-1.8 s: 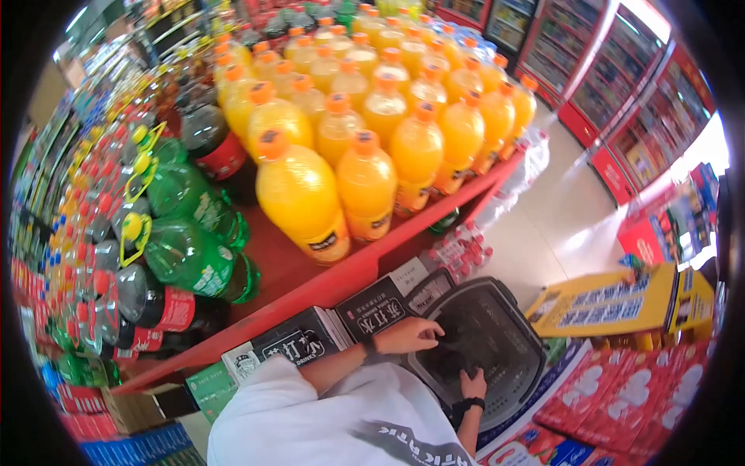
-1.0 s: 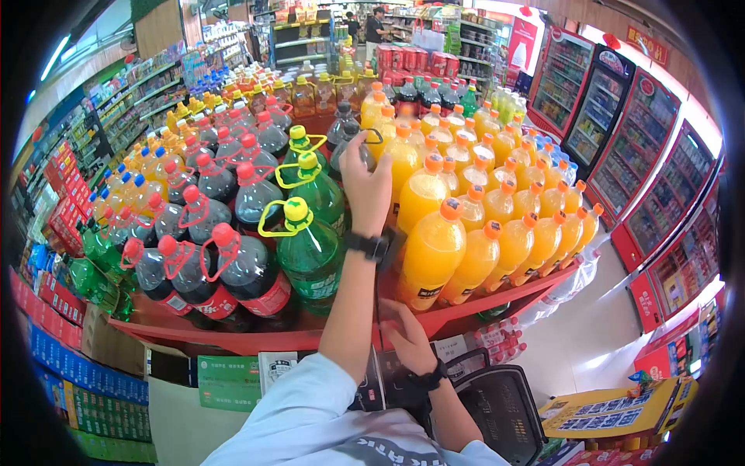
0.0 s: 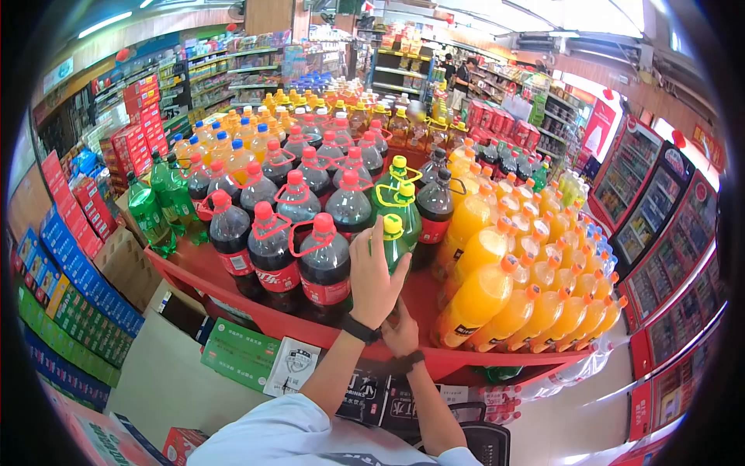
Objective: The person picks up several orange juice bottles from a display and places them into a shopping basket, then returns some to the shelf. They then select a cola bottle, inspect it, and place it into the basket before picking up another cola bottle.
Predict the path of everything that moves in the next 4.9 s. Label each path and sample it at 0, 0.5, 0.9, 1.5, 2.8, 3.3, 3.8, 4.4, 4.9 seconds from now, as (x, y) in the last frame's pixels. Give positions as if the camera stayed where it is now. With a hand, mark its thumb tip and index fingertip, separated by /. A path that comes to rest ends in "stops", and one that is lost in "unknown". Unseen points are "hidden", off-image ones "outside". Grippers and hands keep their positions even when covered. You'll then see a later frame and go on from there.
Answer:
left hand: (407, 257)/(379, 219) (389, 265)/(371, 214) (380, 185)/(378, 164) (352, 186)/(355, 180) (448, 189)/(442, 178) (482, 277)/(505, 263) outside/(443, 465) outside outside
right hand: (379, 317)/(400, 293) (406, 286)/(409, 265) (420, 230)/(408, 233) (416, 236)/(391, 242) (403, 263)/(417, 246) (395, 399)/(392, 382) (449, 459)/(449, 454) outside outside

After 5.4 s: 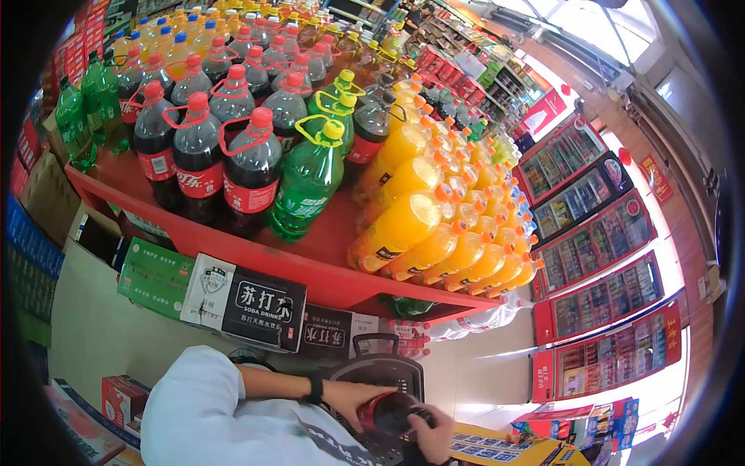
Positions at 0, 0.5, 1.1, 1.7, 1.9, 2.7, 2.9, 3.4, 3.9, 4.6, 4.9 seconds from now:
large cola bottle with black cap and red label: (390, 416) (396, 350) (340, 272) (347, 274) (347, 268) (351, 221) (357, 213) (363, 188) (363, 174) (372, 164) (372, 164)
left hand: (365, 427)/(394, 391) (391, 362)/(395, 318) (341, 283)/(334, 243) (338, 286)/(331, 251) (339, 283)/(330, 245) (333, 251)/(332, 208) (338, 248)/(336, 207) (357, 253)/(350, 223) (361, 238)/(353, 210) (338, 313)/(344, 304) (344, 389)/(348, 381)
right hand: (414, 415)/(415, 407) (438, 425)/(441, 403) (361, 312)/(360, 295) (354, 317)/(358, 303) (355, 310)/(360, 295) (361, 240)/(371, 224) (367, 217)/(379, 204) (382, 159)/(393, 153) (385, 129)/(401, 127) (335, 375)/(330, 364) (382, 408)/(384, 407)

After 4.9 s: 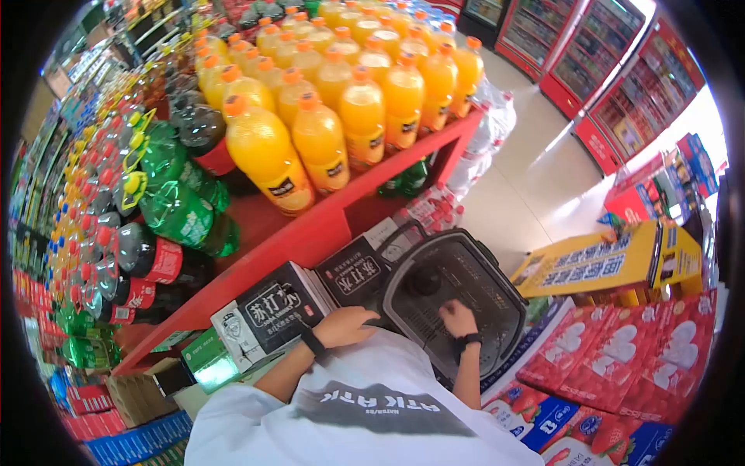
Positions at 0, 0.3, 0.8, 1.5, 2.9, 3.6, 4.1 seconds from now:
large cola bottle with black cap and red label: (426, 283) (432, 282) (417, 307) (438, 327) (220, 203) (222, 184) (222, 184)
left hand: (373, 332)/(376, 318) (404, 337)/(408, 325) (409, 325)/(408, 317) (436, 350)/(438, 295) (217, 231)/(173, 220) (287, 311)/(282, 293) (343, 370)/(335, 359)
right hand: (441, 310)/(446, 306) (432, 281)/(440, 275) (411, 298)/(412, 292) (441, 339)/(441, 332) (171, 204)/(167, 183) (308, 315)/(294, 300) (404, 346)/(406, 322)

